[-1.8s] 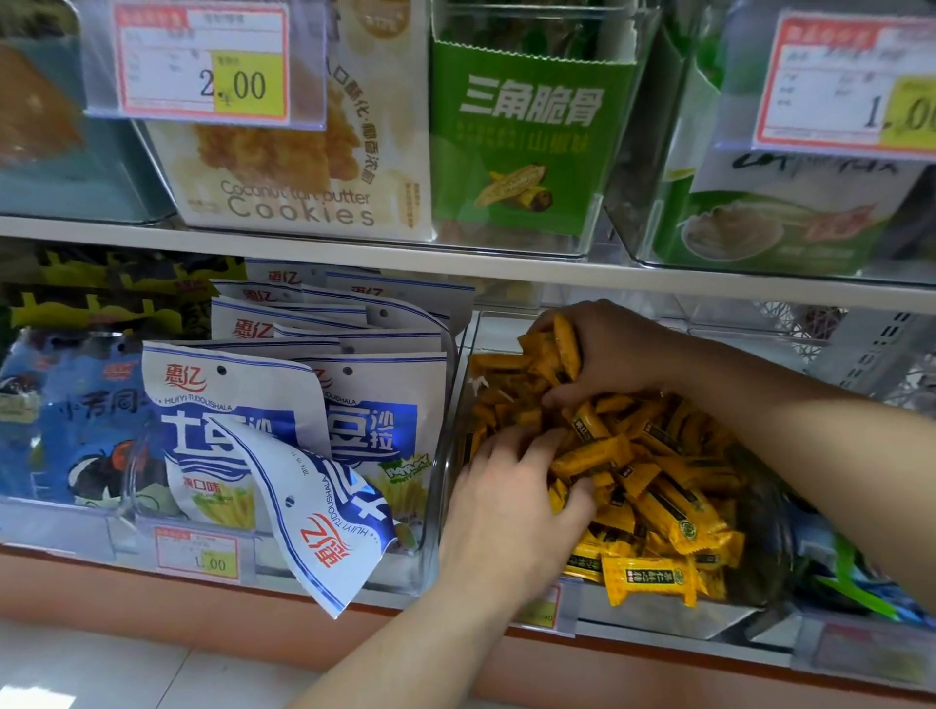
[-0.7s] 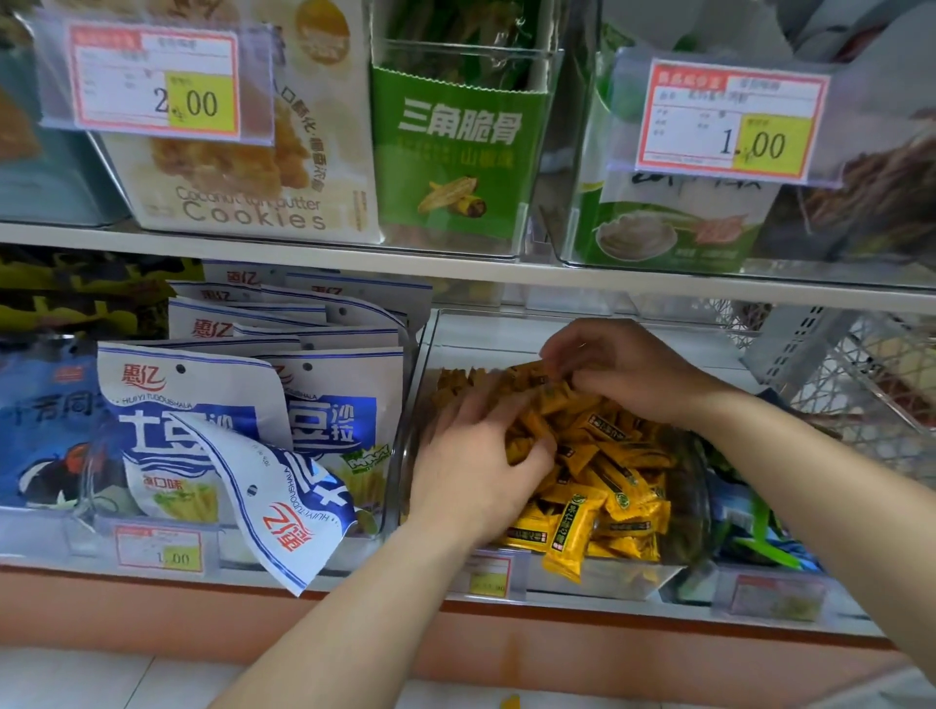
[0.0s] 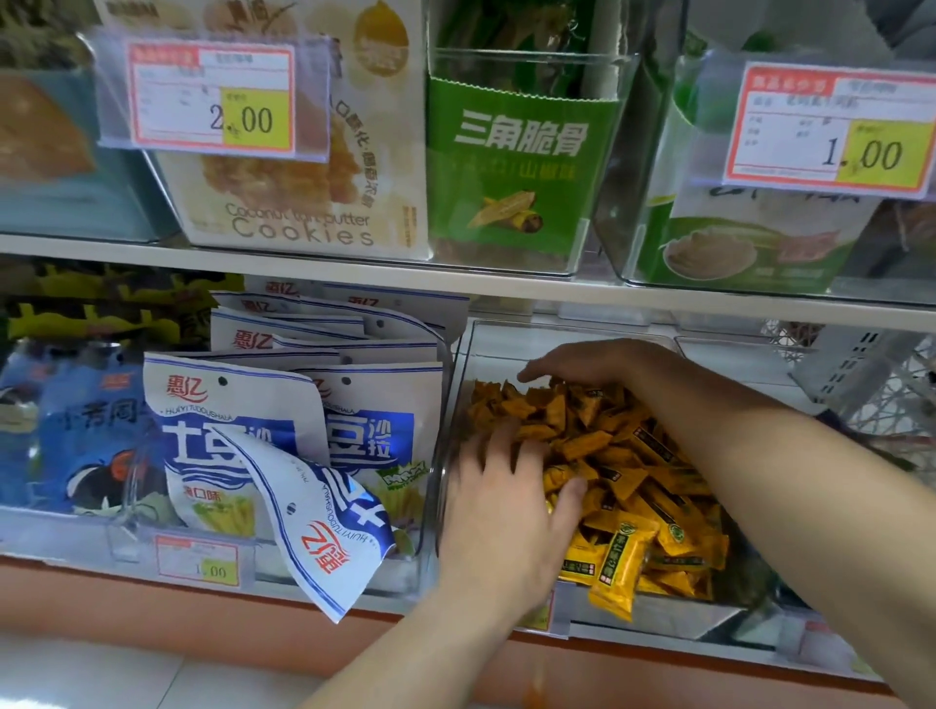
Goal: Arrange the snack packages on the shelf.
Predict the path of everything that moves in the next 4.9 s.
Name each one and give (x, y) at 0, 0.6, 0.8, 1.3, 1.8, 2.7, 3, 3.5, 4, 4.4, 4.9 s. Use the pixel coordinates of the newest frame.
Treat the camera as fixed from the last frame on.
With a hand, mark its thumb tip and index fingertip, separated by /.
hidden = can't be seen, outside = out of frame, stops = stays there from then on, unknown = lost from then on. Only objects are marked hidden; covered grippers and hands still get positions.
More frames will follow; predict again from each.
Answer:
blue and green snack packet: hidden hidden hidden hidden (583, 371) (610, 353) (818, 407) hidden hidden hidden hidden
pile of yellow wrapped candies: (603, 479) (596, 483) (597, 480) (601, 462) (605, 474) (613, 483) (613, 487) (606, 478) (603, 473) (603, 474) (682, 537)
left hand: (575, 477)/(542, 448) (570, 477)/(542, 460) (571, 477)/(546, 460) (565, 462)/(532, 439) (582, 445)/(517, 378) (572, 415)/(537, 410) (661, 456)/(625, 396) (639, 444)/(619, 401) (654, 391)/(632, 353) (668, 427)/(648, 395) outside
right hand: (514, 371)/(526, 380) (514, 414)/(524, 425) (520, 412)/(517, 415) (540, 365)/(529, 359) (593, 382)/(577, 350) (616, 362)/(604, 320) (811, 420)/(820, 386) (684, 514)/(671, 439) (693, 487)/(706, 405) (698, 493)/(706, 419) outside

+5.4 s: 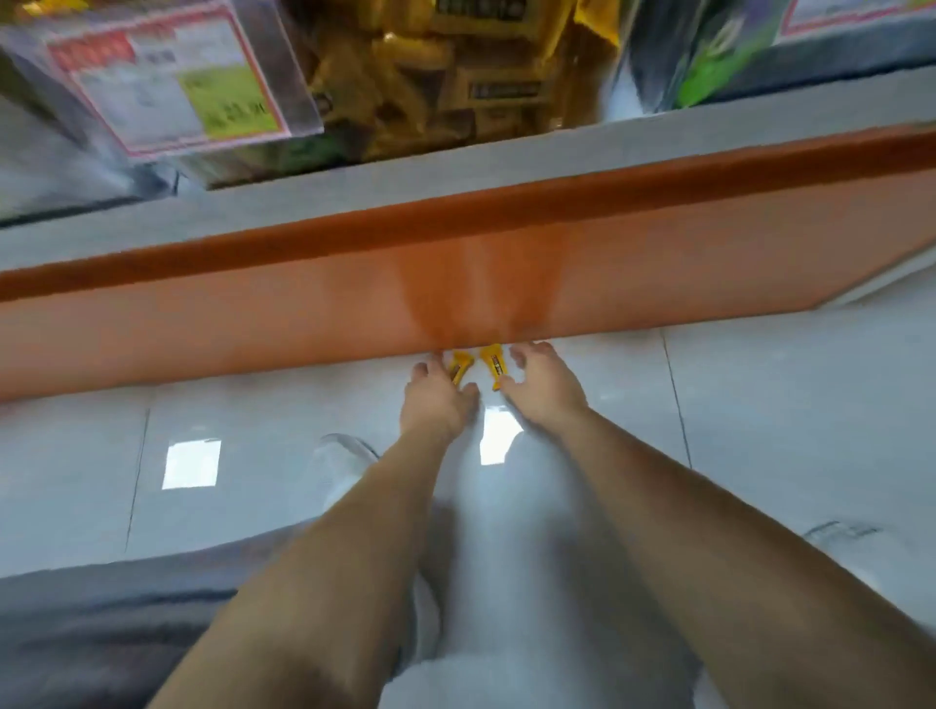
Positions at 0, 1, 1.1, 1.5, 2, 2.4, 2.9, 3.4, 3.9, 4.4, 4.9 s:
pile of yellow wrapped candies: (439, 73) (439, 73) (439, 73) (425, 30) (399, 98) (389, 92) (411, 42) outside outside (401, 48) (394, 32)

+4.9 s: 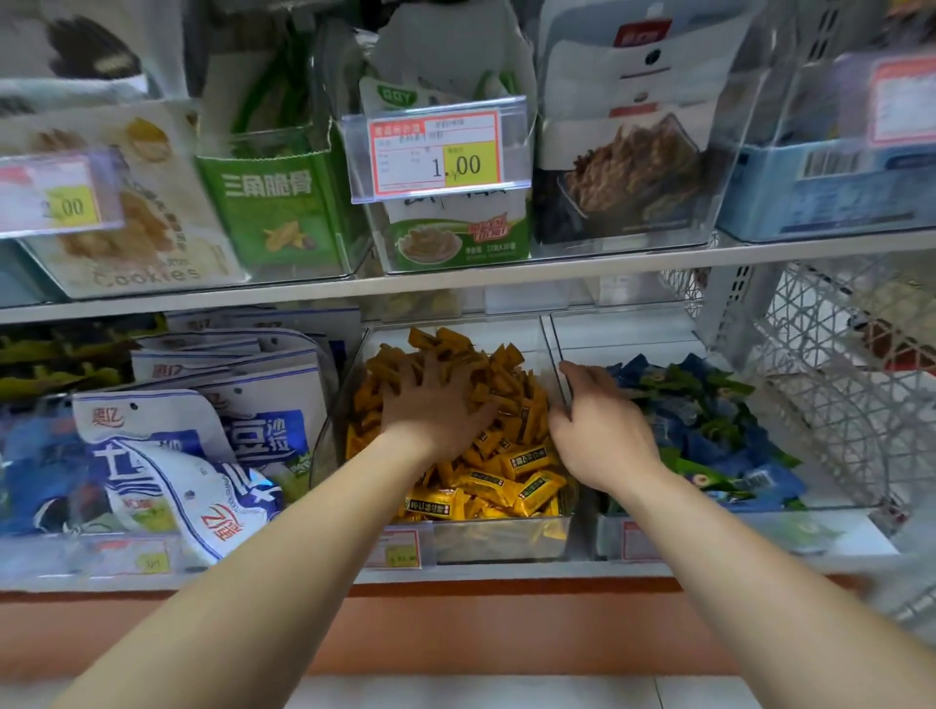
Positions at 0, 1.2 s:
left hand: (497, 401)/(467, 362) (505, 449)/(485, 403)
right hand: (552, 400)/(560, 361) (617, 450)/(626, 403)

